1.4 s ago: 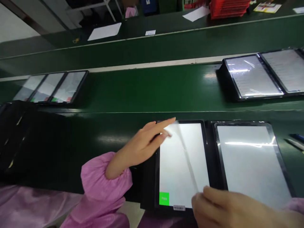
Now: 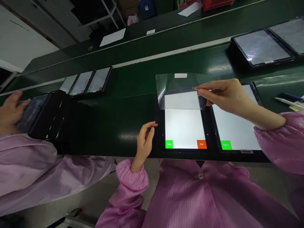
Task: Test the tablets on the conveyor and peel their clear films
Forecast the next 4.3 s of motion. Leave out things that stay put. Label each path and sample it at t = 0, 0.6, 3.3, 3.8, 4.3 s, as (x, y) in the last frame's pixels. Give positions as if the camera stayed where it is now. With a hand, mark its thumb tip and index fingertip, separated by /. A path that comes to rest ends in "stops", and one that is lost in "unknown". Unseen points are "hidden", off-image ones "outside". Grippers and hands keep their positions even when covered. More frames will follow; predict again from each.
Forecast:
clear screen film: (180, 92) (182, 120) stops
left hand: (152, 127)/(154, 123) (162, 155)/(160, 139) (154, 92)/(163, 97) (157, 132)/(158, 127) (159, 156)/(167, 148)
right hand: (197, 94)/(193, 92) (252, 154)/(240, 145) (250, 71)/(241, 86) unknown

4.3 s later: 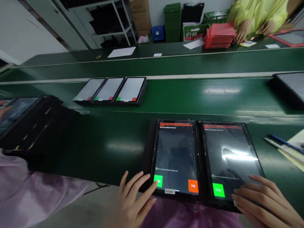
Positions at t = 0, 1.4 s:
left hand: (147, 193)/(157, 183) (162, 131)/(164, 128)
right hand: (246, 214)/(230, 205) (215, 133)/(208, 132)

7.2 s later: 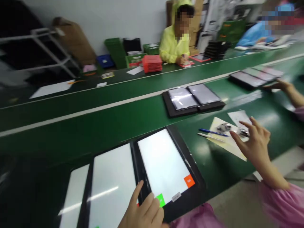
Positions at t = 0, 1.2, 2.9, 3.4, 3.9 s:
clear screen film: (165, 165) (161, 131) (145, 131) (145, 129) (141, 127)
right hand: (225, 130)/(229, 122) (196, 191)/(190, 163) (200, 214)/(201, 208) (194, 201)/(190, 194) (179, 168)/(173, 157)

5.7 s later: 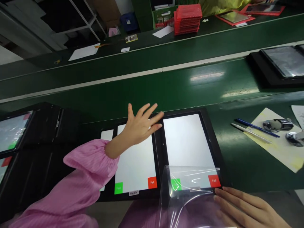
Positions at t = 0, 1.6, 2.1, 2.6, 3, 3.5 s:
clear screen film: (135, 161) (133, 197) (133, 178) (132, 161) (135, 111) (140, 112)
left hand: (158, 123)/(162, 115) outside unknown

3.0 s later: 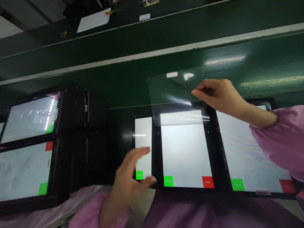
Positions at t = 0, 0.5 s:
left hand: (154, 170)/(149, 149) (169, 186)/(155, 184)

